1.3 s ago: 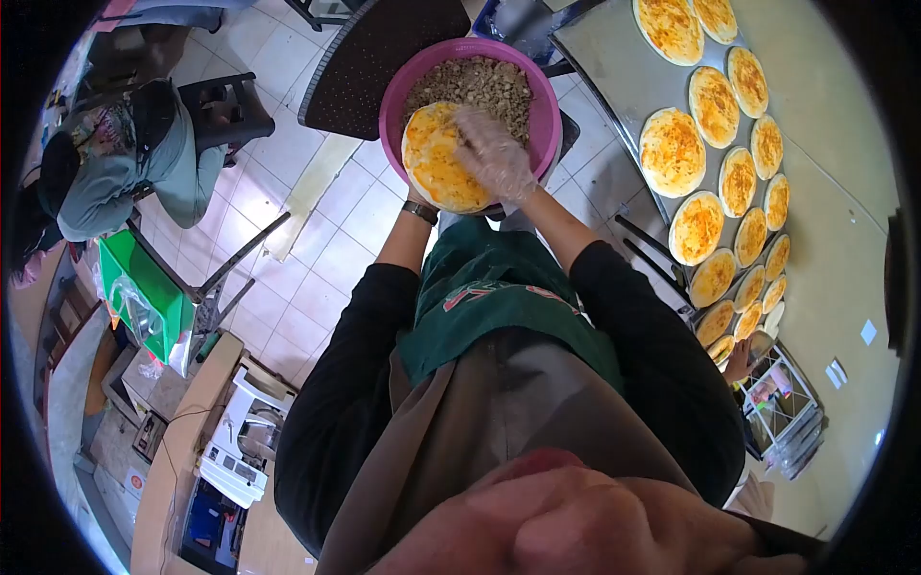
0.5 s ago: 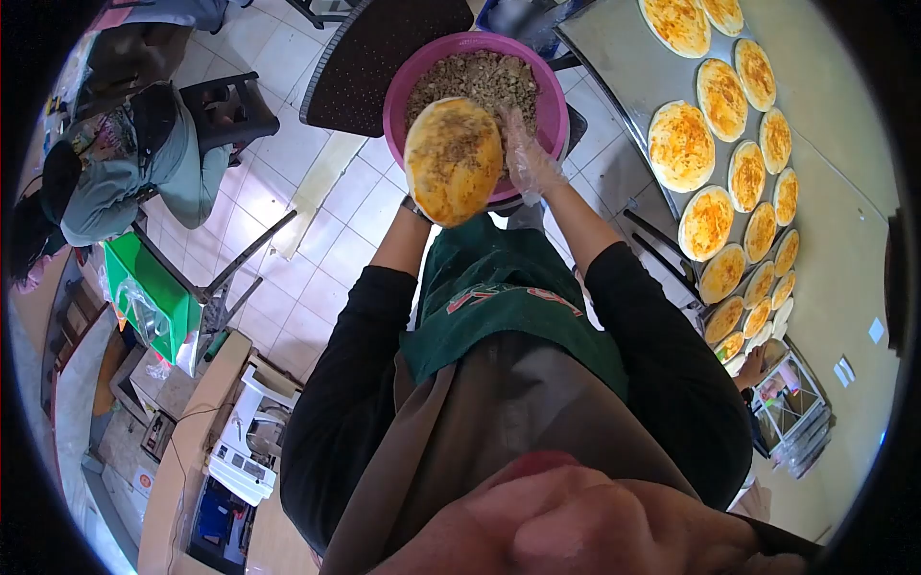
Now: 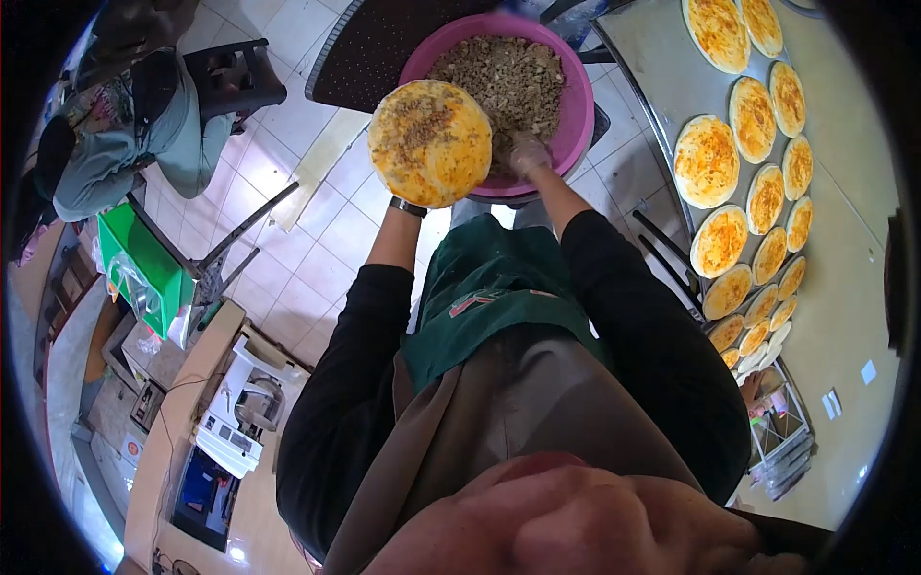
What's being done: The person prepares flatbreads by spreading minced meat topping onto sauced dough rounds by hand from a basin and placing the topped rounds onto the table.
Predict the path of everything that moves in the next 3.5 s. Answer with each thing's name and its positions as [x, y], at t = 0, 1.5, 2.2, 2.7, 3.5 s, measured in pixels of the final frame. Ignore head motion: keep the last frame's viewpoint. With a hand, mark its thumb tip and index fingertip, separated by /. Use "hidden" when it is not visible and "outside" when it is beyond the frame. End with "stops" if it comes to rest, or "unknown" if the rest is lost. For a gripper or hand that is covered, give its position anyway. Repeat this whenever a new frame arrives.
round sauced flatbread: [430, 142] [457, 139] [461, 149] [426, 135] [443, 138]
left hand: [391, 140]/[423, 123] [420, 134]/[452, 117] [416, 143]/[447, 128] [389, 135]/[417, 116] [407, 133]/[431, 114]
right hand: [505, 154]/[509, 136] [490, 132]/[515, 94] [531, 120]/[533, 103] [499, 147]/[496, 134] [461, 168]/[473, 117]

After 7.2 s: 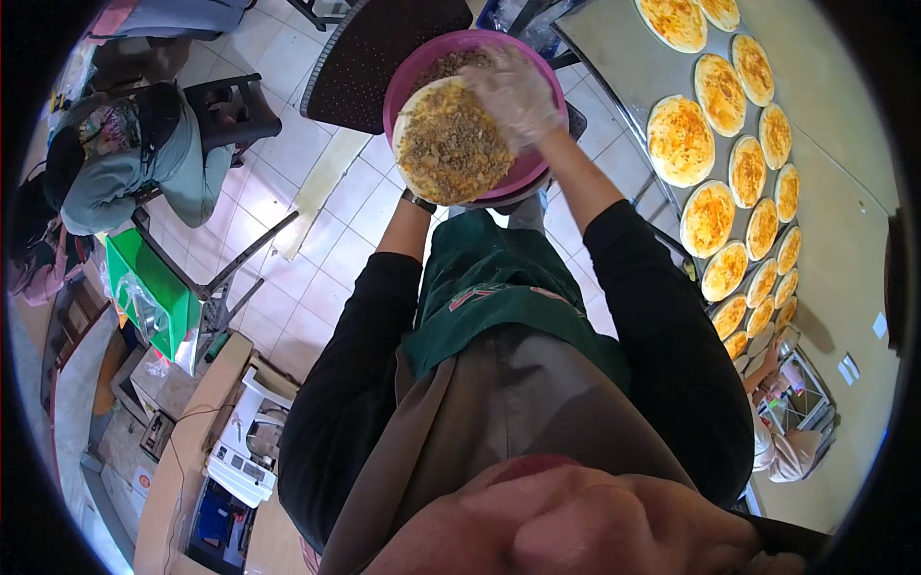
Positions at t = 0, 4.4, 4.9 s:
right hand: [483, 98]/[468, 79] [490, 156]/[482, 124] [473, 178]/[470, 116]

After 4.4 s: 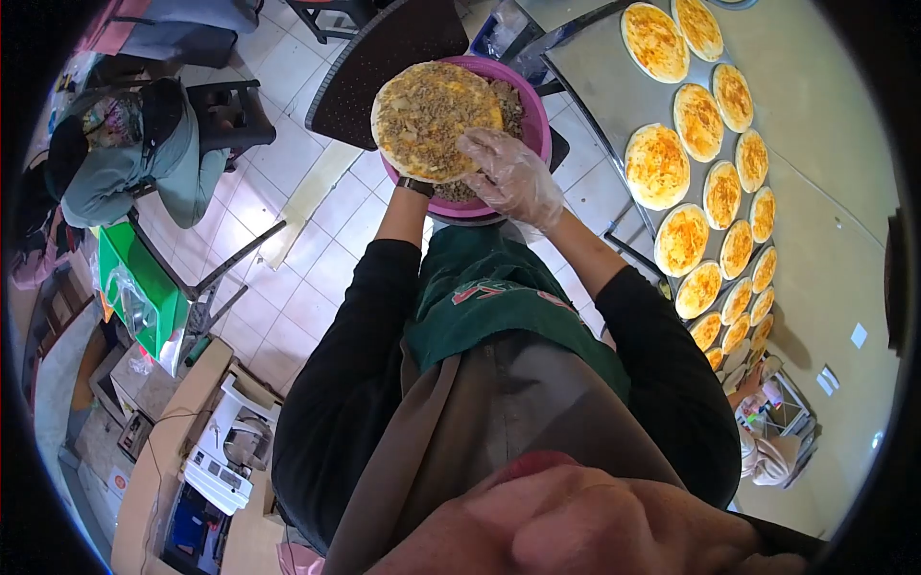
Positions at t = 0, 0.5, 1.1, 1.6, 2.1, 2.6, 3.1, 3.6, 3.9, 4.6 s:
round sauced flatbread: hidden hidden [562, 95] [611, 85] stops
round sauced flatbread: [655, 42] [655, 42] [655, 42] [655, 42] [655, 42] [665, 31] [657, 51] [398, 135] [381, 178] hidden
right hand: [476, 178]/[471, 149] [461, 197]/[462, 141] [651, 213]/[628, 203] [665, 226]/[638, 208] [695, 101]/[666, 94] [718, 78]/[697, 59] [711, 136]/[698, 127] [476, 166]/[480, 136] [460, 158]/[467, 144] [471, 133]/[467, 112]

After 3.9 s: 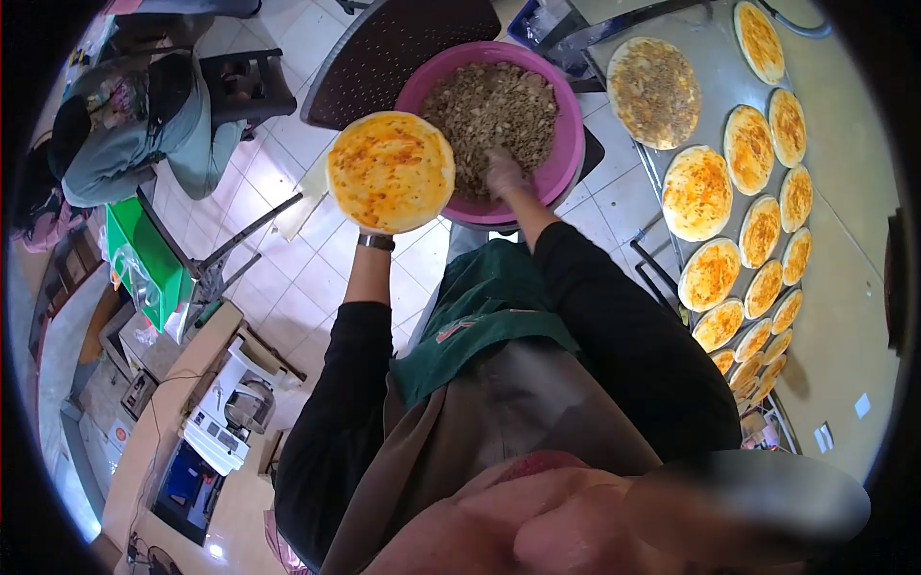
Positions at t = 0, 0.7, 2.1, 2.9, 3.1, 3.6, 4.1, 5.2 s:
round sauced flatbread: [390, 172] hidden [425, 161] [443, 160] hidden hidden hidden hidden
right hand: [481, 156]/[490, 140] [488, 140]/[485, 114] [478, 190]/[474, 169] [480, 172]/[494, 138] [436, 190]/[437, 147] [516, 115]/[508, 92] [473, 187]/[473, 172] [437, 185]/[442, 139]

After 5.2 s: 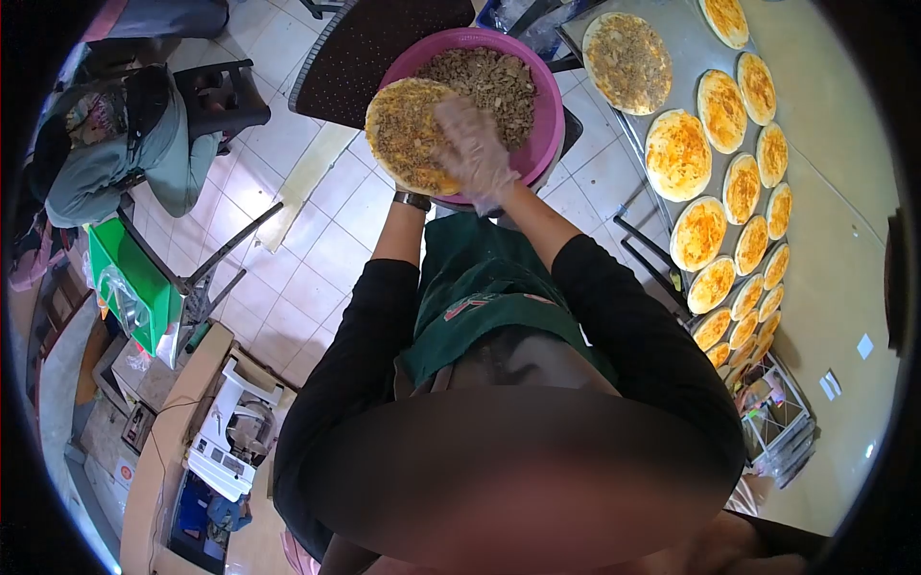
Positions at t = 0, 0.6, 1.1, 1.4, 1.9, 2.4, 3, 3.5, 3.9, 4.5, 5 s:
round sauced flatbread: hidden [440, 126] hidden hidden hidden hidden hidden hidden hidden hidden [684, 34]
right hand: [431, 161]/[432, 116] [515, 100]/[497, 92] [453, 179]/[451, 164] [464, 160]/[466, 146] [460, 146]/[459, 125] [459, 148]/[474, 110] [481, 91]/[478, 70] [500, 125]/[498, 119] [494, 103]/[492, 91] [712, 171]/[701, 154] [736, 186]/[728, 171]

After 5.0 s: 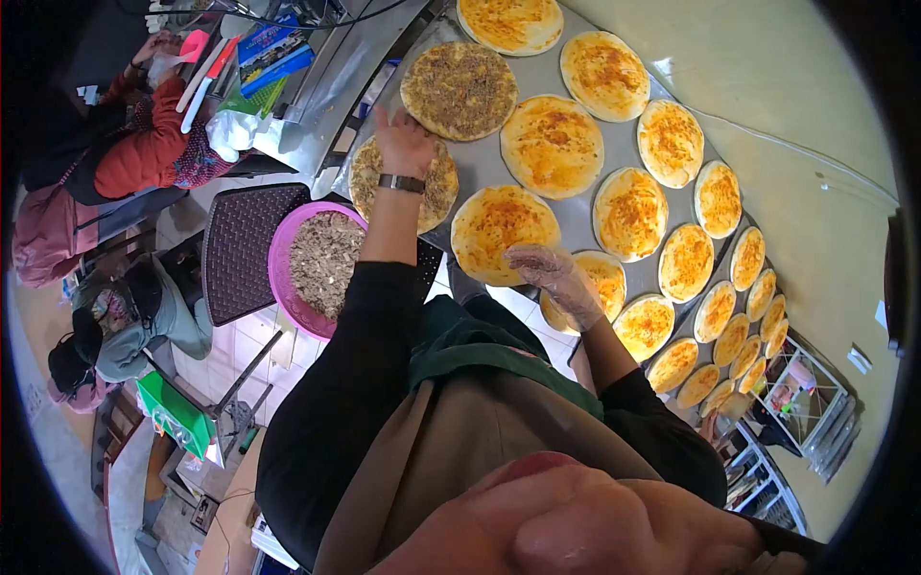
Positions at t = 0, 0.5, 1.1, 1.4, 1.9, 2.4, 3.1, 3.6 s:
round sauced flatbread: [509, 20] [511, 17] [542, 37] [449, 131] [276, 318] [285, 328] [294, 325] [318, 316]
left hand: [379, 106]/[419, 99] [460, 3]/[463, 12] [496, 3]/[518, 2] [349, 139]/[396, 104] [250, 337]/[260, 316] [257, 346]/[266, 325] [264, 339]/[274, 320] [285, 320]/[299, 306]
right hand: [524, 274]/[514, 257] [553, 260]/[543, 244] [563, 271]/[550, 249] [490, 302]/[484, 277] [329, 305]/[329, 282] [361, 279]/[364, 274] [318, 311]/[322, 297] [299, 307]/[292, 296]

